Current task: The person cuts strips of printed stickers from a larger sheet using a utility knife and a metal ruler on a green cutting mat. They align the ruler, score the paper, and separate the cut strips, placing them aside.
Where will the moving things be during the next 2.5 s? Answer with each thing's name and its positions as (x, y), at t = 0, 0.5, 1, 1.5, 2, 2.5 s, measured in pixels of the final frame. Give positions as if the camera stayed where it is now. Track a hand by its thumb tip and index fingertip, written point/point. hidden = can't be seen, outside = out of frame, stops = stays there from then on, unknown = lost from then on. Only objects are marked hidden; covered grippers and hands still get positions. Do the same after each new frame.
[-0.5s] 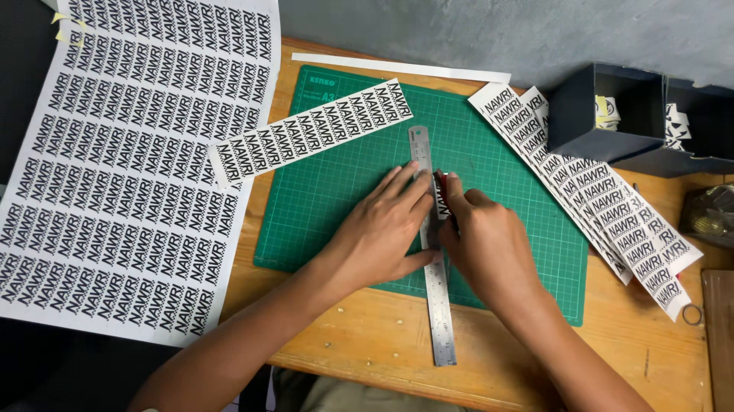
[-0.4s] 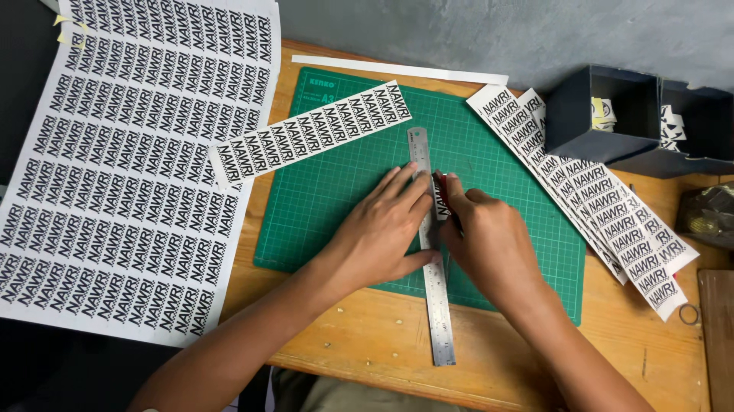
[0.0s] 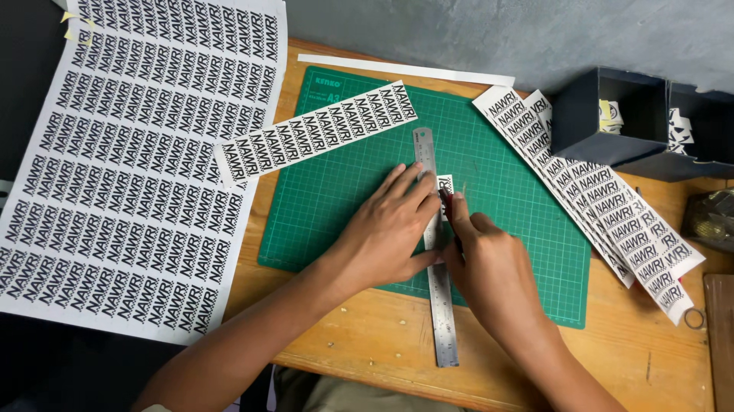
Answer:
red utility knife: (451, 220) (455, 246) (517, 213) (526, 198) (526, 198) hidden
single NAWRI sticker: (445, 197) (445, 197) (445, 197) (445, 197) (448, 207) (452, 180)
left hand: (440, 263)/(431, 206) (444, 259)/(436, 204) (444, 262)/(436, 196) (442, 268)/(432, 198) (441, 255)/(432, 191) (435, 192)/(434, 182)
right hand: (458, 246)/(455, 199) (456, 273)/(458, 225) (516, 232)/(521, 189) (451, 212)/(439, 166) (458, 195)/(448, 154) (473, 187)/(481, 142)

